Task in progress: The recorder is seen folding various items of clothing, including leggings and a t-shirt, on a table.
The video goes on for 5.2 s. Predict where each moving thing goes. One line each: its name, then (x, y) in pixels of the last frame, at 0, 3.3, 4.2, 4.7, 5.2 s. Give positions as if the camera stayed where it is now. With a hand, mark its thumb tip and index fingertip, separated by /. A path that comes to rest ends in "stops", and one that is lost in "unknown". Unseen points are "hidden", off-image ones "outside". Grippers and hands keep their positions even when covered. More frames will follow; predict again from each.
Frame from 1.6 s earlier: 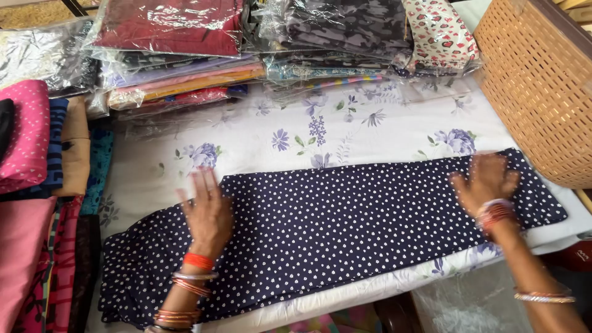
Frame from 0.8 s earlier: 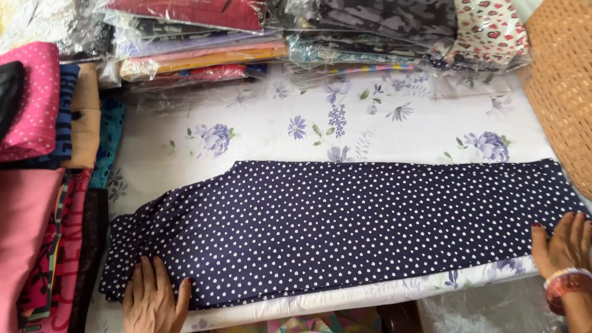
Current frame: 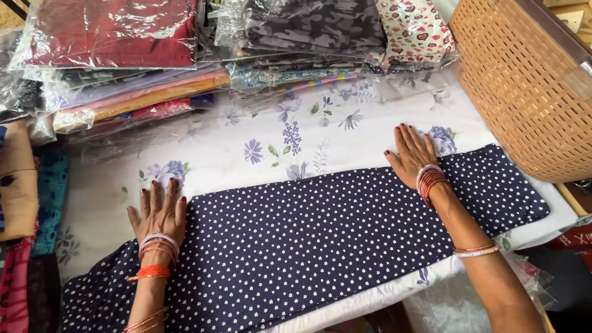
navy leggings with white dots: (305, 242) (341, 266) (323, 194) (300, 204) (311, 204)
left hand: (182, 199)/(171, 179) outside/(15, 327) (123, 204)/(112, 191) (221, 280)/(223, 271) (206, 277)/(212, 269)
right hand: (387, 153)/(396, 128) (565, 151)/(578, 146) unknown

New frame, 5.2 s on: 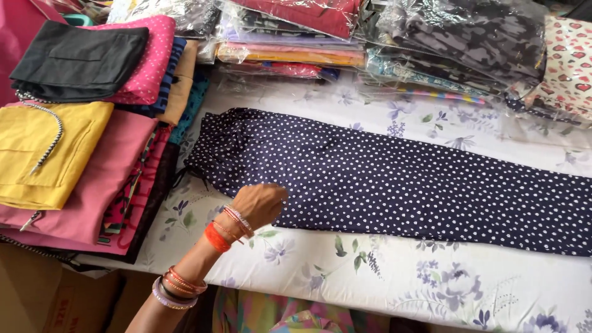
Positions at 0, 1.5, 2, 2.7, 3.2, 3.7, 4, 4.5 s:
navy leggings with white dots: (393, 185) (372, 187) stops
left hand: (278, 202)/(283, 200) (249, 114)/(242, 99) (274, 156)/(257, 131) (313, 170)/(301, 136) (223, 150)/(215, 130) (272, 147)/(263, 121) (310, 148)/(317, 128) (251, 114)/(249, 98)

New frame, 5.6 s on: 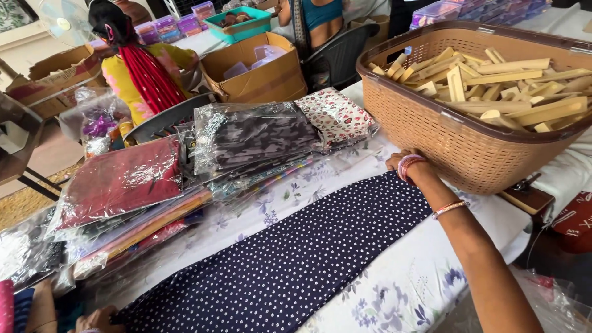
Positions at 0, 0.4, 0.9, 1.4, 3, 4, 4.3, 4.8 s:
navy leggings with white dots: (282, 264) (266, 266) (228, 225) (276, 281) (313, 282) (313, 282) (317, 275) (319, 283)
left hand: outside/(102, 316) outside/(77, 329) outside outside (214, 325)/(197, 291) (180, 304)/(174, 300) (202, 284)/(195, 279) (195, 287)/(196, 284)
right hand: (398, 172)/(391, 168) (397, 157)/(388, 155) (396, 136)/(387, 124) (455, 193)/(428, 183) (403, 192)/(411, 169) (399, 225)/(394, 204) outside/(256, 313) outside

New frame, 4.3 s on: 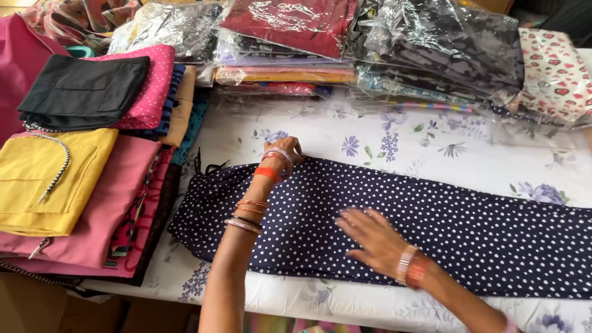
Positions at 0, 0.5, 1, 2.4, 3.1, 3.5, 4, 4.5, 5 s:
navy leggings with white dots: (393, 227) (390, 234) (384, 232) (370, 227) (370, 227) (370, 227) (370, 227) (370, 229) (322, 227)
left hand: (303, 161)/(299, 153) (297, 159)/(297, 158) (294, 183)/(299, 178) (304, 188)/(297, 162) (280, 182)/(267, 158) (251, 184)/(270, 170) (265, 173)/(252, 153) (266, 174)/(256, 154) (331, 197)/(345, 203)
right hand: (350, 251)/(343, 218) (297, 251)/(292, 217) (307, 229)/(304, 212) (374, 196)/(383, 167) (317, 204)/(319, 173) (344, 204)/(347, 173) outside outside (365, 232)/(374, 228)

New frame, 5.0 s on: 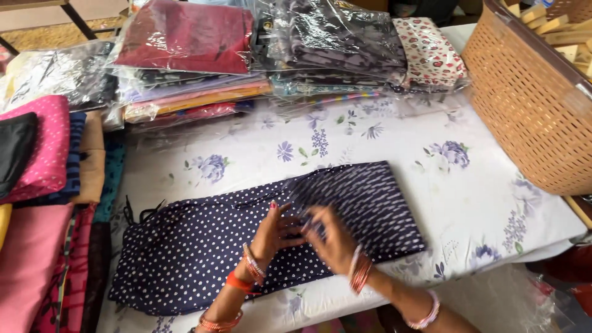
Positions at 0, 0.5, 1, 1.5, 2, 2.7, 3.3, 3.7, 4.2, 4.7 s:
navy leggings with white dots: (273, 236) (279, 231) (266, 229) (261, 239) (257, 236) (247, 239) stops
left hand: (270, 205)/(287, 205) (317, 190)/(318, 188) (239, 173)/(242, 170) (219, 214)/(218, 211) (234, 235)/(209, 196) (295, 238)/(282, 207) (231, 242)/(205, 217) (276, 208)/(260, 180) (223, 211)/(206, 190) (262, 259)/(250, 228)
right hand: (309, 227)/(316, 220) (283, 306)/(276, 271) (334, 254)/(338, 244) (338, 259)/(340, 248) (342, 257)/(344, 251) (297, 253)/(294, 215) (342, 233)/(345, 199) (290, 210)/(291, 176) (334, 187)/(345, 159) (337, 239)/(339, 206)

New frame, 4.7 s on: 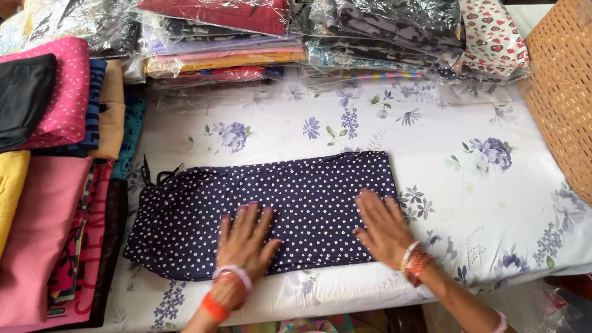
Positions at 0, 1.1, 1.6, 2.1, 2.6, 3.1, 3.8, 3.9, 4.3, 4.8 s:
navy leggings with white dots: (268, 216) (273, 227) (397, 211) (315, 221) (307, 212) (304, 212) (309, 208) stops
left hand: (277, 239)/(268, 206) (276, 214)/(267, 188) (383, 223)/(375, 196) (402, 290)/(388, 248) (373, 289)/(371, 263) (353, 313)/(365, 292) (284, 220)/(277, 188) (275, 216)/(271, 188) (285, 205)/(278, 183) (270, 171)/(262, 150)
right hand: (355, 229)/(362, 195) (380, 195)/(378, 169) (519, 175)/(516, 149) (345, 185)/(343, 145) (261, 218)/(262, 180) (252, 226)/(250, 182) (330, 259)/(320, 211) (328, 267)/(318, 219) (345, 259)/(331, 217) (337, 165)/(343, 138)

